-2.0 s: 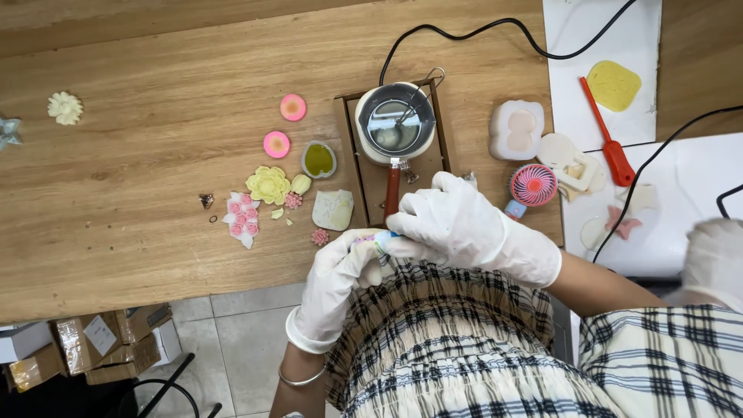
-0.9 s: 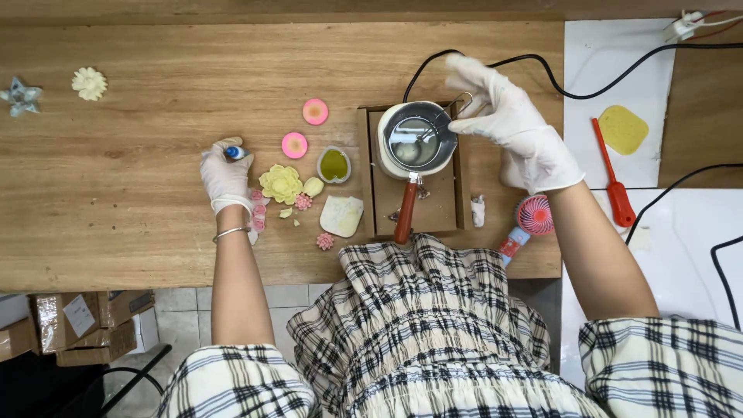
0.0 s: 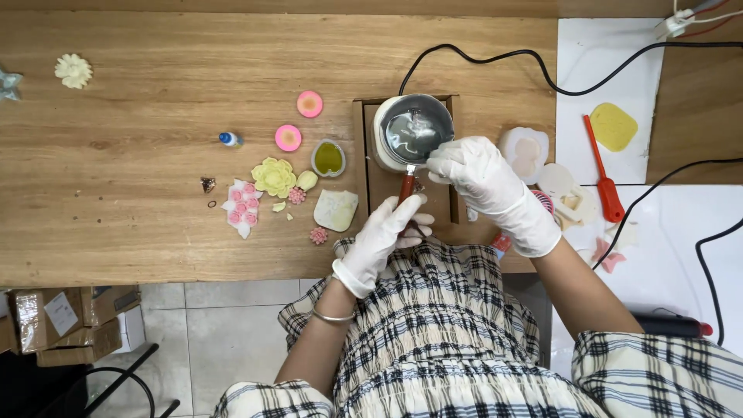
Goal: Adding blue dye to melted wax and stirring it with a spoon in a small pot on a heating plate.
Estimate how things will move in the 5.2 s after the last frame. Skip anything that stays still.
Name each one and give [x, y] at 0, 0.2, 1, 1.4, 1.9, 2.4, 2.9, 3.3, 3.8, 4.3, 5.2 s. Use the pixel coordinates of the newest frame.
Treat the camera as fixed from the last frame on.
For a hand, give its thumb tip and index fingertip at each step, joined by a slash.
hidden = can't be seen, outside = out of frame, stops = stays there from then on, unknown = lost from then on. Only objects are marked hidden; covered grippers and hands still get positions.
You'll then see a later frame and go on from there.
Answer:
thin metal spoon with loop handle: [431, 150] [425, 140] [417, 142] [422, 145] [436, 137] [443, 117] [445, 121] [441, 122] [443, 128] [450, 128] [428, 109]
left hand: [409, 195]/[422, 200] [417, 193]/[429, 209] [415, 191]/[423, 212] [415, 192]/[422, 213] [416, 193]/[421, 215] [416, 194]/[422, 216] [414, 192]/[421, 214] [405, 184]/[409, 194] [422, 172]/[421, 185] [411, 192]/[405, 210] [414, 181]/[415, 207]
right hand: [434, 180]/[431, 167] [434, 167]/[424, 157] [427, 160]/[419, 149] [425, 162]/[418, 153] [436, 144]/[444, 143] [450, 112]/[447, 105] [459, 121]/[451, 115] [454, 115]/[445, 111] [453, 120]/[444, 116] [456, 114]/[457, 116] [425, 99]/[422, 103]

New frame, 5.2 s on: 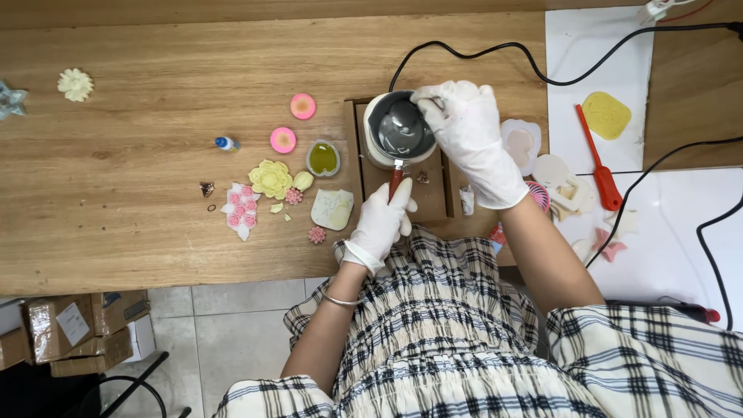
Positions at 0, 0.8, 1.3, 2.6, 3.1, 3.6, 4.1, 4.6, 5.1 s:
thin metal spoon with loop handle: [420, 109] [418, 110] [416, 113] [409, 118] [410, 126] [417, 122] [418, 118] [420, 115] [419, 110]
right hand: [417, 99]/[414, 103] [416, 100]/[417, 101] [415, 102]/[414, 100] [409, 115]/[407, 113] [410, 119]/[411, 119] [415, 118]/[416, 117] [417, 112]/[419, 113] [418, 111]/[418, 112] [420, 101]/[419, 102]

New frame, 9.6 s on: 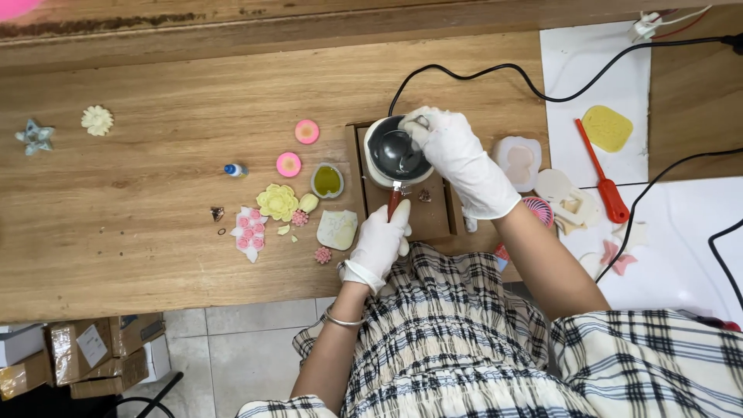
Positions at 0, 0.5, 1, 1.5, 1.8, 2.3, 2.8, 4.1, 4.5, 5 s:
small metal pot with wooden handle: [401, 149] [402, 146] [403, 142] [403, 141] [409, 136] stops
thin metal spoon with loop handle: [407, 131] [408, 141] [417, 139] [419, 128] [421, 124] [419, 124] [418, 133] [429, 117] [418, 127] [419, 127]
left hand: [408, 201]/[407, 228] [409, 200]/[407, 225] [408, 195]/[406, 219] [409, 193]/[407, 218] [416, 191]/[414, 218] stops
right hand: [407, 127]/[407, 126] [405, 138]/[405, 137] [415, 134]/[415, 132] [421, 118]/[423, 118] [422, 112]/[424, 113] [420, 116]/[418, 115] [420, 129]/[421, 128] [427, 108]/[429, 111] [419, 125]/[419, 130] [416, 123]/[418, 128]

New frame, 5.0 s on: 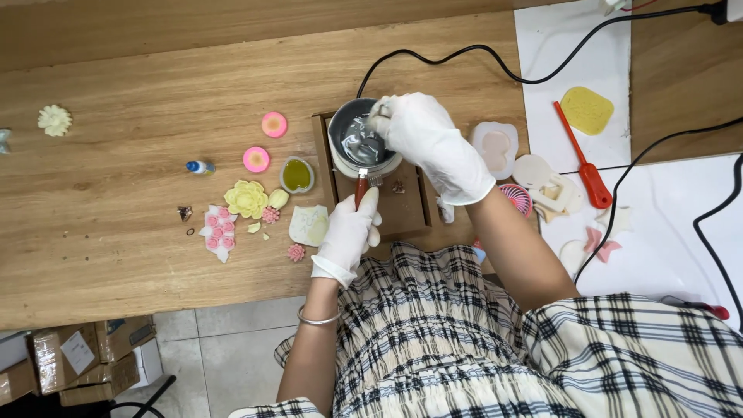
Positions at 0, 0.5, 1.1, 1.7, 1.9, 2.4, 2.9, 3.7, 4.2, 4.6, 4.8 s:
thin metal spoon with loop handle: [375, 125] [378, 122] [374, 121] [373, 112] [374, 120] [385, 116] [383, 114] [379, 110] [364, 120] [380, 119] [361, 121]
right hand: [371, 121]/[374, 126] [375, 118]/[378, 121] [373, 115]/[372, 123] [367, 104]/[370, 109] [371, 115]/[376, 123] [381, 113]/[383, 125] [382, 107]/[383, 110] [378, 103]/[382, 105] [358, 111]/[361, 111] [379, 107]/[386, 113] [358, 107]/[362, 108]

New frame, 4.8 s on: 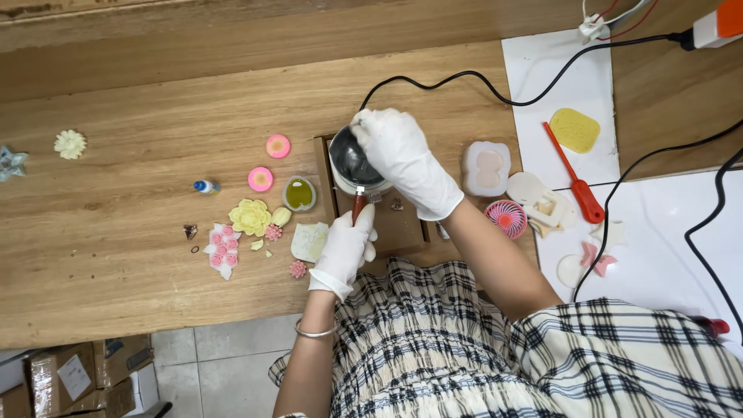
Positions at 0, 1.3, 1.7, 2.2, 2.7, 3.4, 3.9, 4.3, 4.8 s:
thin metal spoon with loop handle: [358, 139] [361, 143] [353, 135] [377, 145] [397, 155] [390, 154] [390, 162] [399, 140] [377, 150]
left hand: [371, 204]/[373, 233] [371, 204]/[371, 231] [369, 205]/[371, 232] [374, 215]/[373, 234] [370, 234]/[373, 210] [374, 212]/[370, 231] stops
right hand: [354, 126]/[359, 126] [362, 136]/[367, 138] [345, 132]/[347, 129] [393, 139]/[379, 137] [404, 149]/[393, 153] [400, 149]/[387, 142] [401, 153]/[391, 156] [412, 137]/[400, 130] [376, 141]/[372, 140]

